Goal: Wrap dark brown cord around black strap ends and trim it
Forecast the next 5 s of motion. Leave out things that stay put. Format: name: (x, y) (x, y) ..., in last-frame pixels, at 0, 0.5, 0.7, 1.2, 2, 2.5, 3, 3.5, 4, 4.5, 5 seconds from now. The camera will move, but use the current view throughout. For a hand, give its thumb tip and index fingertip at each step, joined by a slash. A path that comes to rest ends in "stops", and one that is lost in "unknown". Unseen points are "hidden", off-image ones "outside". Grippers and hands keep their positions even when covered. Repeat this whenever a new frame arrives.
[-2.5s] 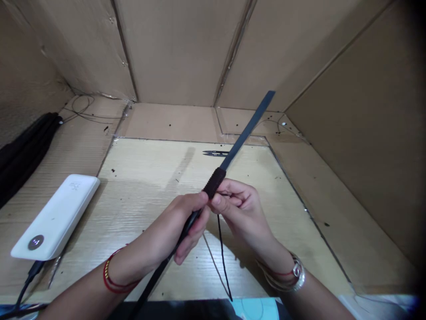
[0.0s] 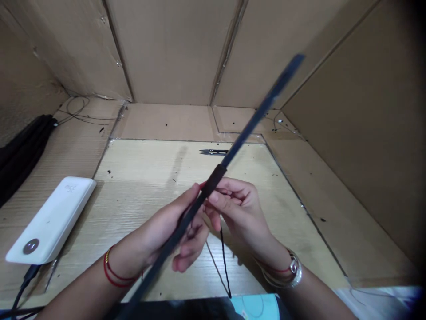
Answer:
black strap: (201, 198) (196, 192) (197, 193) (208, 205) (200, 197) (204, 208) (207, 207) (201, 208) (198, 207) (199, 189) (201, 197)
left hand: (199, 183)/(209, 231) (194, 178)/(207, 200) (193, 178)/(206, 206) (196, 187)/(214, 246) (190, 181)/(211, 220) (193, 184)/(217, 245) (203, 188)/(206, 247) (196, 182)/(203, 240) (180, 176)/(195, 249) (208, 189)/(204, 202) (195, 188)/(208, 207)
right hand: (205, 194)/(202, 190) (206, 184)/(208, 196) (206, 186)/(209, 200) (213, 209)/(198, 191) (207, 195)/(202, 194) (215, 215)/(200, 208) (210, 219)/(200, 209) (206, 212)/(200, 221) (205, 215)/(191, 199) (205, 187)/(196, 184) (206, 192)/(205, 193)

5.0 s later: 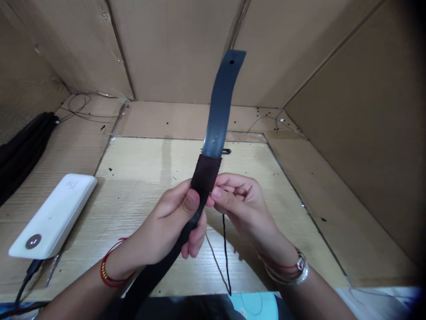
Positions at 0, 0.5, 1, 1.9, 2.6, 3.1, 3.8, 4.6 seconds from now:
black strap: (202, 195) (205, 203) (195, 183) (206, 195) (198, 193) (208, 208) (200, 192) (202, 188)
dark brown cord: (225, 238) (229, 246) (220, 238) (231, 244) (228, 240) (229, 249) (227, 238) (222, 239)
left hand: (196, 185)/(209, 205) (218, 214)/(223, 213) (202, 182)/(200, 198) (207, 194)/(213, 222) (197, 185)/(208, 199) (200, 189)/(217, 233) (196, 179)/(197, 224) (199, 184)/(206, 205)
right hand: (207, 190)/(206, 190) (209, 209)/(196, 189) (203, 183)/(198, 182) (205, 207)/(213, 197) (205, 187)/(211, 189) (214, 208)/(199, 193) (210, 188)/(210, 193) (210, 181)/(205, 187)

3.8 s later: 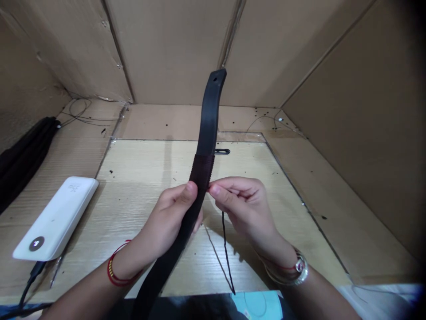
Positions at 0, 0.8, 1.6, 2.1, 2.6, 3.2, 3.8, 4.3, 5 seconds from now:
black strap: (198, 192) (200, 188) (207, 189) (206, 186) (204, 188) (199, 183) (224, 167) (223, 173) (236, 171)
dark brown cord: (225, 236) (220, 237) (224, 235) (227, 234) (218, 234) (219, 237) (233, 228) (230, 219) (235, 208)
left hand: (195, 179)/(197, 223) (198, 184)/(205, 205) (218, 197)/(207, 210) (198, 182)/(221, 215) (198, 183)/(211, 204) (201, 180)/(205, 208) (212, 187)/(204, 206) (211, 188)/(199, 205) (219, 197)/(210, 202)
right hand: (208, 187)/(208, 192) (208, 180)/(203, 187) (214, 182)/(205, 178) (215, 177)/(209, 179) (209, 182)/(205, 180) (199, 189)/(201, 202) (228, 165)/(215, 165) (227, 163)/(216, 167) (237, 162)/(245, 179)

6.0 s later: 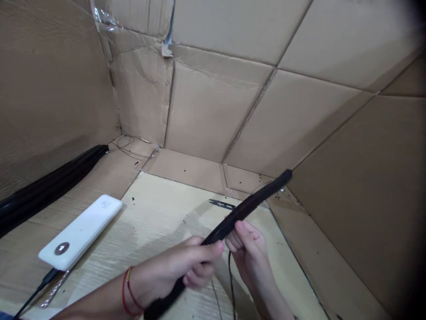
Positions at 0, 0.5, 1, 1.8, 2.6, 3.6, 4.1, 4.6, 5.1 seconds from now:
black strap: (224, 228) (230, 237) (222, 227) (224, 230) (220, 232) (217, 233) (212, 239) (231, 236) (224, 227)
dark brown cord: (231, 274) (233, 278) (238, 291) (238, 295) (238, 296) (231, 291) (232, 293) (240, 296) (238, 291)
left hand: (229, 249)/(212, 261) (226, 247)/(216, 263) (217, 248)/(208, 252) (220, 248)/(208, 248) (218, 247)/(204, 257) (208, 234)/(205, 244) (214, 235)/(213, 264) (222, 244)/(215, 257) (219, 245)/(209, 248)
right hand: (236, 219)/(234, 231) (237, 222)/(226, 219) (232, 218)/(222, 226) (233, 221)/(221, 220) (233, 223)/(220, 218) (224, 221)/(220, 225) (227, 224)/(216, 221) (238, 226)/(226, 219) (232, 222)/(226, 224)

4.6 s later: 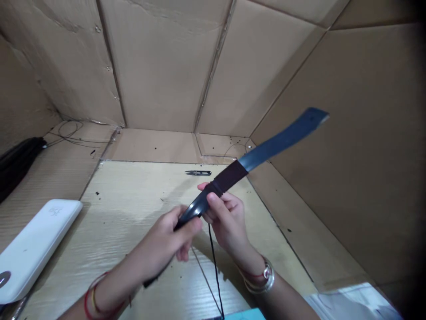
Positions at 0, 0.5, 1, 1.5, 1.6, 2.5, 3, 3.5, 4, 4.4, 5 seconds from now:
black strap: (204, 201) (197, 194) (197, 199) (199, 207) (198, 208) (197, 200) (194, 205) (194, 193) (193, 199) (191, 198) (190, 201)
left hand: (196, 211)/(192, 223) (194, 213)/(186, 217) (192, 208)/(188, 225) (202, 222)/(200, 237) (204, 225)/(202, 229) (198, 214)/(187, 221) (197, 215)/(191, 228) (193, 214)/(184, 211) (194, 204)/(193, 217) (191, 206)/(191, 216) (184, 199)/(179, 246)
right hand: (207, 191)/(197, 186) (203, 188)/(199, 191) (203, 189)/(196, 189) (200, 191)/(194, 191) (199, 190)/(194, 192) (198, 192)/(194, 186) (196, 195)/(191, 187) (194, 193)/(193, 188) (193, 192)/(189, 187) (194, 192)/(193, 190) (187, 214)/(187, 234)

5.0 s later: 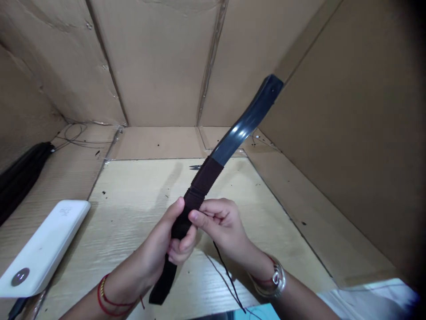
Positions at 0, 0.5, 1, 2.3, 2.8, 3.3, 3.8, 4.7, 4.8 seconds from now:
black strap: (193, 199) (193, 203) (201, 203) (199, 194) (194, 196) (198, 197) (203, 195) (201, 195) (204, 187)
dark brown cord: (222, 260) (229, 269) (227, 263) (215, 253) (217, 250) (216, 253) (217, 253) (213, 249) (213, 250)
left hand: (186, 196)/(183, 245) (187, 201)/(185, 247) (187, 207)/(182, 252) (180, 194)/(196, 228) (201, 209)/(194, 227) (192, 201)/(188, 226) (199, 207)/(195, 231) (200, 217)/(185, 226) (193, 210)/(179, 216)
right hand: (189, 212)/(191, 234) (189, 217)/(193, 238) (194, 222)/(191, 234) (203, 200)/(194, 207) (194, 197)/(192, 199) (203, 189)/(193, 191) (207, 189)/(196, 190) (204, 191)/(195, 187) (204, 189)/(196, 185)

